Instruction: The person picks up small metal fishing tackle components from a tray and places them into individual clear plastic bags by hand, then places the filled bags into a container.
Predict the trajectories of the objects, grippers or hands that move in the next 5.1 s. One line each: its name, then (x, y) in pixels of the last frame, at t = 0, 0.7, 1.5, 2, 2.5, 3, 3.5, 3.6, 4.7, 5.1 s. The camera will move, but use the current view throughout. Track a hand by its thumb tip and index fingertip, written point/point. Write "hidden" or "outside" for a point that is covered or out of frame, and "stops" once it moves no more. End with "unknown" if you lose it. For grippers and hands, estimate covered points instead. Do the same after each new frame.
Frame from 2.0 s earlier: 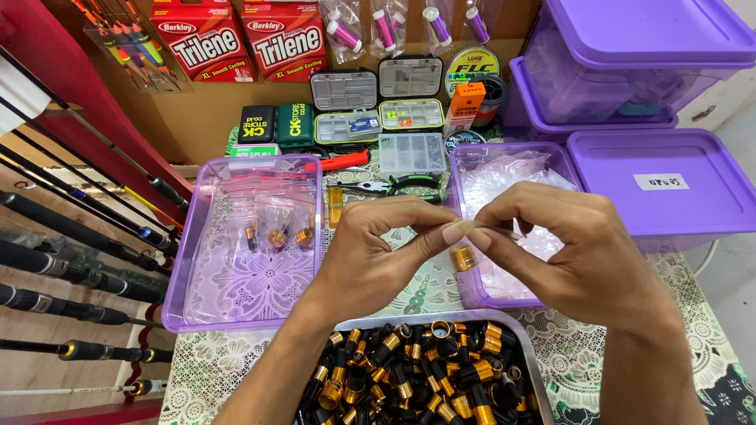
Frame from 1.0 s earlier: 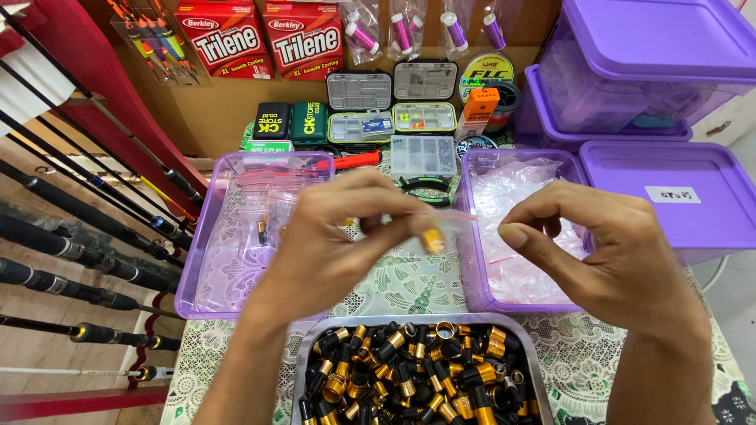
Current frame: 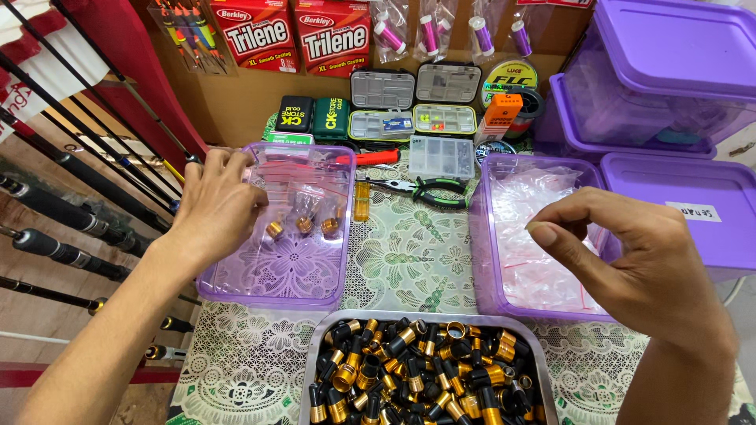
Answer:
small clear zip bag: hidden hidden hidden hidden (529, 205) (485, 248) (487, 254) (487, 254) (484, 225) (490, 233)
left hand: (259, 210)/(261, 211) (253, 240)/(267, 242) (253, 241)/(270, 248) (346, 225)/(339, 202) (436, 255)/(428, 221) (506, 250)/(501, 229) (479, 244)/(484, 230) (478, 248)/(482, 233) (469, 226)/(458, 194) (493, 251)/(485, 248)
right hand: (536, 231)/(537, 238) (530, 234)/(530, 235) (573, 218)/(569, 215) (524, 247)/(540, 230) (548, 211)/(552, 199) (506, 262)/(503, 244) (507, 259)/(502, 242) (506, 259)/(501, 242) (522, 221)/(516, 209) (503, 232)/(505, 235)

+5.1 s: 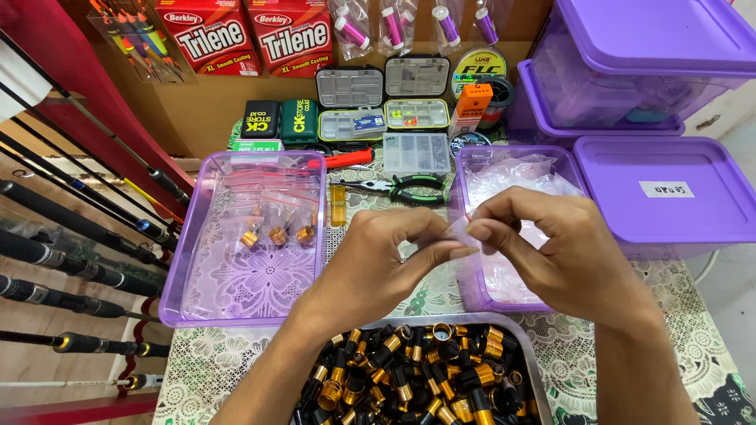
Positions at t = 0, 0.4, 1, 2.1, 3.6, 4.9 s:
small clear zip bag: (463, 234) (471, 238) (441, 232) (414, 220) (409, 230) (437, 241)
left hand: (467, 252)/(459, 250) (461, 248)/(454, 246) (461, 255)/(457, 196) (449, 246)/(431, 176) (444, 265)/(435, 190) (475, 268)/(467, 205)
right hand: (476, 231)/(479, 234) (525, 209)/(493, 200) (469, 255)/(444, 229) (464, 398)/(458, 346) outside (479, 239)/(488, 215)

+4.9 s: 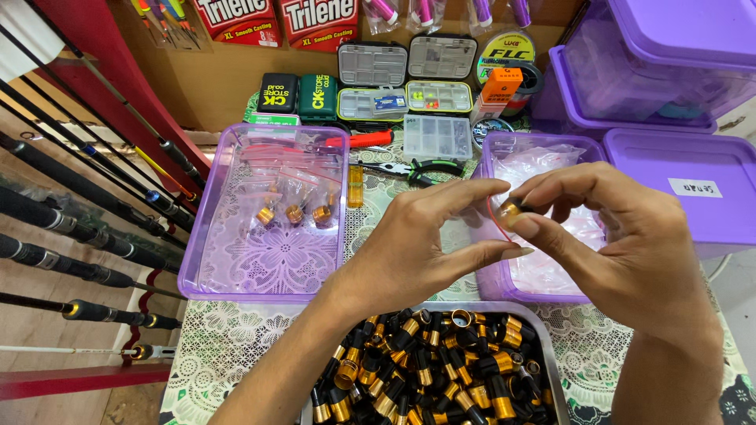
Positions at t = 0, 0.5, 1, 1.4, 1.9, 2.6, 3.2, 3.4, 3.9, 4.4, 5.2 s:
small clear zip bag: (475, 224) (473, 226) (489, 220) (496, 229) (500, 230) (489, 229) (434, 227) (356, 200) (273, 220) (263, 230) hidden
gold and black metal cap: (512, 213) (459, 235) (474, 240) (487, 243) (490, 243) (482, 241) (422, 236) (354, 212) (271, 227) (261, 235) hidden
left hand: (515, 254)/(509, 189) (512, 245)/(504, 191) (512, 244)/(504, 223) (503, 214)/(502, 217) (507, 213)/(507, 219) (497, 206)/(506, 216) (430, 222)/(437, 210) (340, 198)/(347, 187) (258, 212)/(264, 222) (245, 209)/(249, 206) (279, 256)/(264, 246)
right hand: (519, 225)/(529, 200) (498, 249)/(500, 222) (537, 219)/(528, 208) (530, 222)/(533, 202) (530, 224)/(534, 197) (526, 226)/(528, 225) (541, 235)/(540, 219) (567, 224)/(565, 212) (554, 228)/(550, 217) (552, 228)/(545, 216) (558, 223)/(554, 212)

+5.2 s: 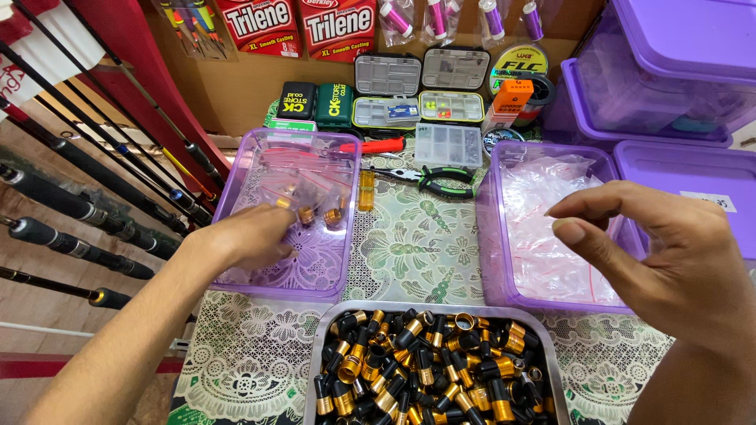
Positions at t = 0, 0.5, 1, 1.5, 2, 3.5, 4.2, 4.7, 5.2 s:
small clear zip bag: hidden hidden hidden (545, 171) (490, 221) (471, 231) (463, 233) (437, 215) (444, 243)
left hand: (293, 253)/(279, 243) (295, 249)/(277, 249) (393, 240)/(372, 241) (477, 194)/(483, 223) (484, 224)/(491, 227) (504, 269)/(486, 195) (489, 261)/(484, 198) (448, 234)/(457, 199) (448, 235)/(480, 224)
right hand: (562, 228)/(559, 217) (584, 201)/(580, 192) (537, 240)/(553, 235) (573, 174)/(583, 156) (532, 273)/(541, 239) (487, 267)/(470, 220) (486, 264)/(482, 229) (386, 372)/(375, 344) (348, 382)/(356, 372)

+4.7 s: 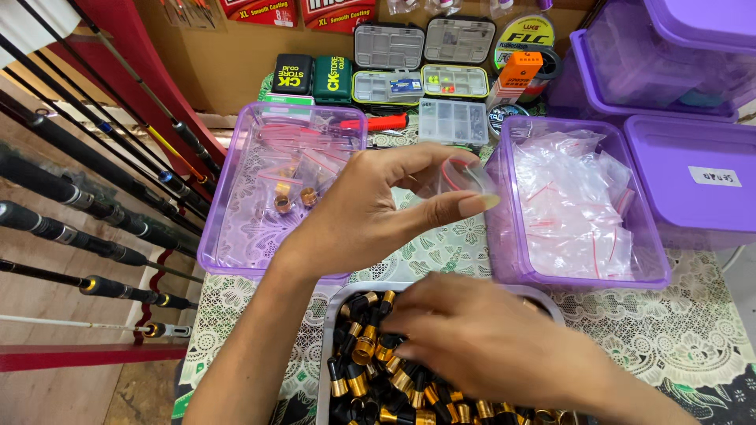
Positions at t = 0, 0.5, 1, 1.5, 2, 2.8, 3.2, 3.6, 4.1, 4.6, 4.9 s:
small clear zip bag: (463, 189) (467, 219) (482, 241) (489, 250) (484, 247) (502, 227) (499, 220) (502, 221) (504, 225) (489, 222) (472, 225)
gold and black metal cap: hidden hidden (566, 259) (515, 230) (470, 260) (481, 240) (487, 231) (491, 234) (500, 234) (482, 233) (463, 232)
left hand: (479, 208)/(482, 172) (474, 209)/(503, 199) (483, 240)/(518, 233) (493, 246)/(511, 265) (494, 230)/(501, 263) (515, 256)/(528, 211) (507, 203)/(508, 208) (511, 204)/(505, 212) (524, 205)/(532, 203) (503, 198)/(503, 208) (487, 215)/(485, 211)
right hand: (403, 353)/(390, 325) (362, 364)/(369, 354) (566, 290)/(544, 231) (524, 253)/(516, 212) (514, 278)/(503, 229) (531, 229)/(526, 218) (532, 226)/(534, 193) (529, 228)/(534, 192) (525, 212)/(524, 206) (524, 221)/(534, 219) (516, 227)/(516, 216)

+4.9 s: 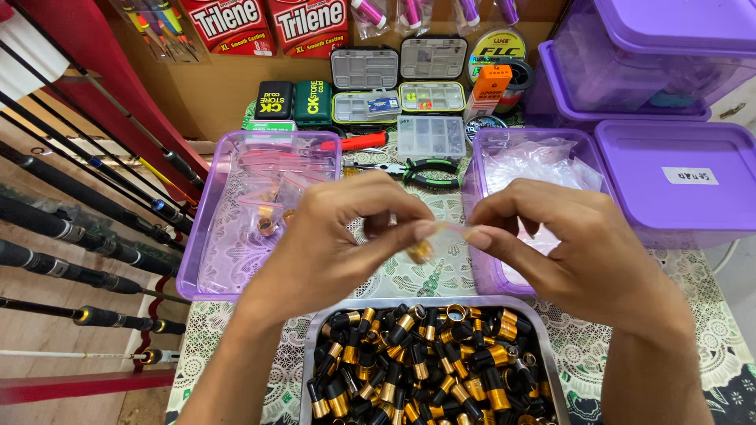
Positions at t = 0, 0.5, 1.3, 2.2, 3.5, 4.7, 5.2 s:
small clear zip bag: (428, 243) (308, 217) (311, 219) hidden hidden (321, 208) (321, 208)
gold and black metal cap: (419, 250) (314, 225) (316, 225) hidden hidden (322, 214) (322, 214)
small clear zip bag: hidden hidden hidden hidden hidden (481, 210) (466, 187)
left hand: (437, 234)/(435, 229) (297, 203)/(302, 209) (284, 209)/(299, 219) (307, 240)/(317, 250) (361, 213)/(359, 208) (492, 234)/(487, 197) (456, 194)/(441, 206)
right hand: (471, 243)/(474, 231) (534, 213)/(530, 199) (522, 215)/(518, 200) (523, 218)/(519, 202) (520, 212)/(514, 186) (499, 224)/(487, 209) (496, 189)/(495, 192)

